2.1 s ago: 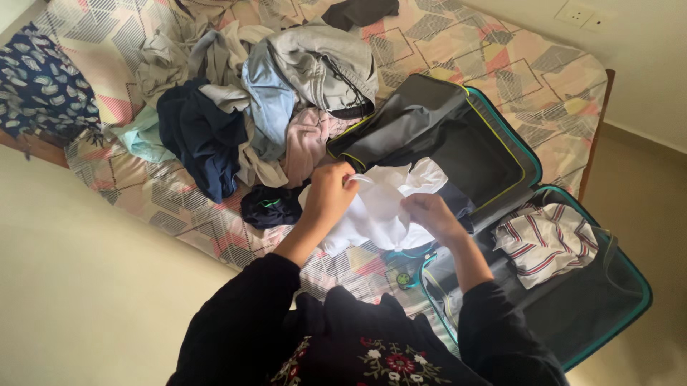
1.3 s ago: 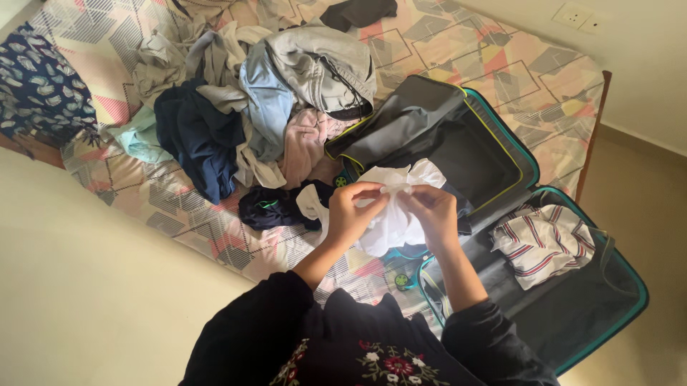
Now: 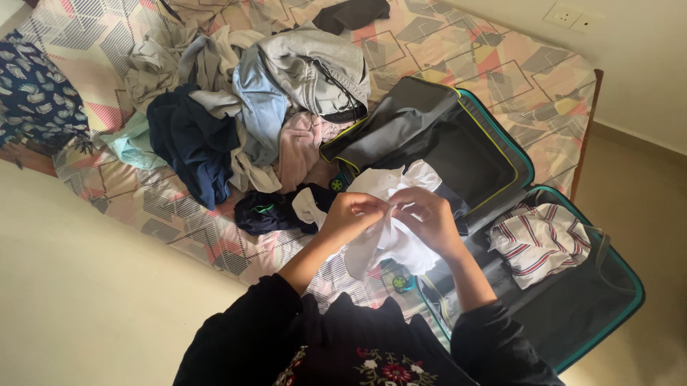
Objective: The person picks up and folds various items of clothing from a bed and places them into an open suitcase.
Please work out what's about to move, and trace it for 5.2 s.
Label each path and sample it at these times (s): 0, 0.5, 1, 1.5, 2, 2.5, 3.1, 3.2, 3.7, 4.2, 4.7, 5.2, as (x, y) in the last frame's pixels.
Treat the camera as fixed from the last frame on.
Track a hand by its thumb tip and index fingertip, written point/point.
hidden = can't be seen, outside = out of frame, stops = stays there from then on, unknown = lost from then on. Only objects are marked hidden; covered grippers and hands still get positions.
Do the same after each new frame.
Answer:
left hand: (382, 213)/(386, 209) (395, 225)/(388, 210) (386, 220)/(388, 213) (383, 211)/(386, 212) (388, 220)/(387, 220) (393, 223)/(390, 224) (396, 225)/(394, 213) (391, 222)/(390, 212) (383, 216)/(388, 214) (387, 215)/(389, 211) (386, 213)/(390, 212) (385, 194)/(385, 208)
right hand: (396, 214)/(394, 202) (398, 214)/(397, 207) (398, 219)/(392, 207) (397, 223)/(395, 207) (402, 227)/(399, 215) (399, 229)/(398, 221) (398, 219)/(397, 216) (393, 221)/(395, 220) (396, 213)/(393, 214) (392, 213)/(397, 213) (400, 213)/(395, 208) (392, 210)/(388, 206)

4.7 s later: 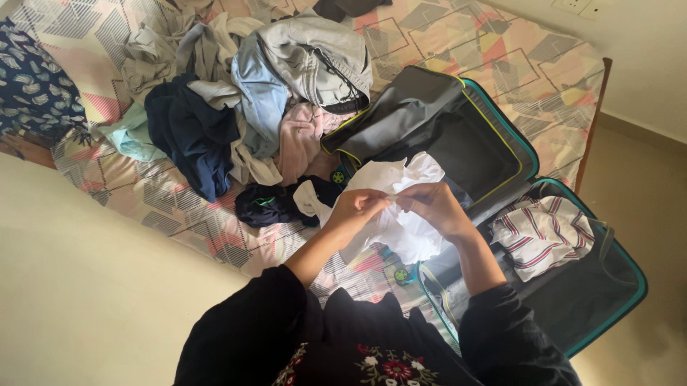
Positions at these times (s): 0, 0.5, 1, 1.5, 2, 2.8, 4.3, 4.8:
left hand: (386, 203)/(390, 203) (386, 184)/(386, 198) (388, 206)/(391, 192) (390, 210)/(392, 192) (383, 212)/(390, 204) (382, 208)/(388, 202) (397, 215)/(396, 203) (395, 206)/(395, 192)

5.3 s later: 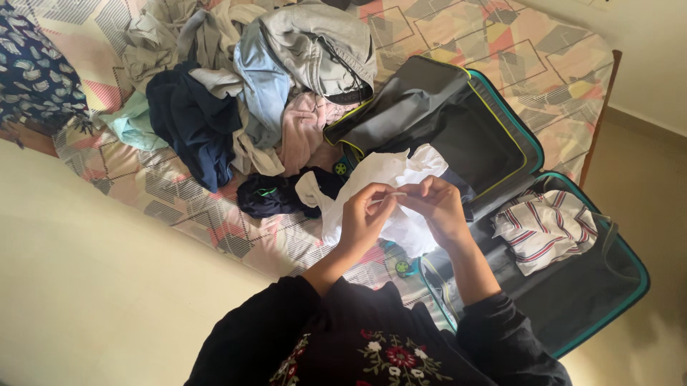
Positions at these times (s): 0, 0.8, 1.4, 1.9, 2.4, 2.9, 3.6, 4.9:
white collared shirt: (391, 204) (390, 202) (388, 206) (387, 205) (380, 203) (387, 200) (385, 195) (362, 198)
left hand: (394, 197)/(395, 193) (388, 195)/(393, 192) (382, 189)/(384, 192) (381, 199)/(394, 188) (388, 180)/(389, 180) (382, 207)/(377, 197) (367, 170)/(363, 172) (342, 180)/(337, 174)
right hand: (404, 200)/(421, 197) (402, 196)/(430, 197) (397, 197)/(407, 191) (397, 197)/(397, 194) (382, 199)/(394, 193) (408, 181)/(409, 186) (413, 192)/(417, 188) (384, 195)/(392, 180)

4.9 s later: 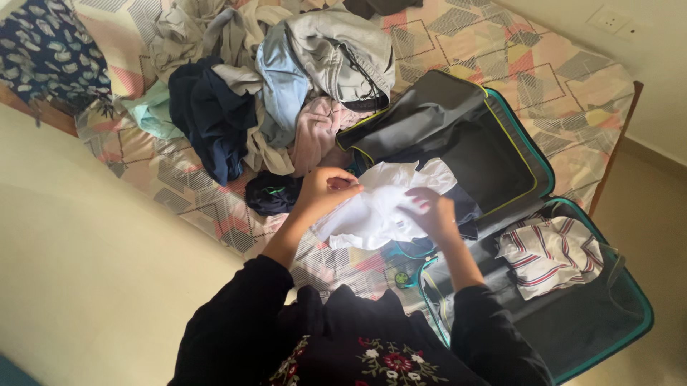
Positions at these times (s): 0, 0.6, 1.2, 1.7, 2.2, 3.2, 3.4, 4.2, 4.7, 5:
white collared shirt: (378, 209) (375, 207) (390, 213) (400, 216) (400, 214) stops
left hand: (360, 190)/(356, 183) (367, 190)/(367, 184) (379, 200)/(375, 192) (397, 213)/(396, 210) (397, 206)/(401, 204) (400, 209)/(403, 203) (404, 213)/(403, 208) (407, 207)/(404, 205) (407, 205)/(405, 203) (399, 204)/(405, 208)
right hand: (399, 209)/(409, 194) (381, 206)/(384, 192) (408, 213)/(402, 215) (422, 213)/(413, 211) (409, 208)/(407, 207) (411, 215)/(410, 212) (407, 218)/(411, 208) (414, 209)/(416, 203) (410, 213)/(414, 202) (408, 216)/(413, 207)

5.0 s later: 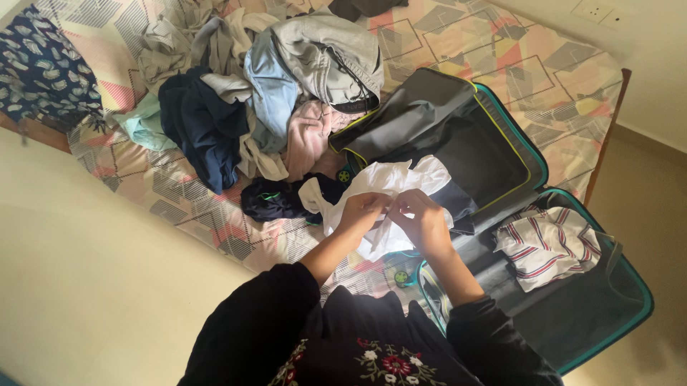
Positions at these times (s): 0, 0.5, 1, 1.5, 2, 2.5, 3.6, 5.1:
white collared shirt: (386, 206) (387, 207) (388, 209) (391, 209) (455, 225) (391, 147) (412, 183) (383, 190)
left hand: (385, 200)/(392, 203) (392, 199)/(394, 199) (397, 203)/(392, 196) (372, 216)/(378, 196) (374, 207)/(372, 177) (387, 147)/(386, 130) (373, 139)/(377, 120) (372, 117)/(374, 137)
right hand: (393, 211)/(397, 202) (408, 195)/(402, 194) (407, 195)/(400, 200) (417, 207)/(408, 199) (485, 228)/(478, 223) (431, 219)/(435, 204) (449, 153)/(460, 130) (421, 156)/(417, 148)

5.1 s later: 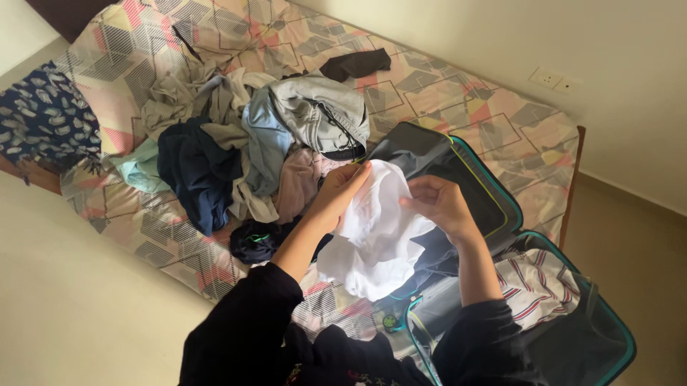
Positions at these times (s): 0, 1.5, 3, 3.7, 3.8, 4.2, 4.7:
white collared shirt: (376, 231) (410, 236) (413, 166) (400, 169) (404, 165) (414, 141) (424, 131)
left hand: (365, 166)/(367, 183) (377, 229)/(406, 210) (366, 111)/(350, 125) (318, 102)/(339, 74) (334, 85)/(328, 61) (339, 32)/(333, 35) (345, 60)/(345, 38)
right hand: (409, 199)/(405, 193) (477, 218)/(474, 198) (522, 118)/(516, 128) (515, 172)/(522, 152) (523, 160)/(528, 144) (546, 108)/(550, 114) (555, 118)/(554, 118)

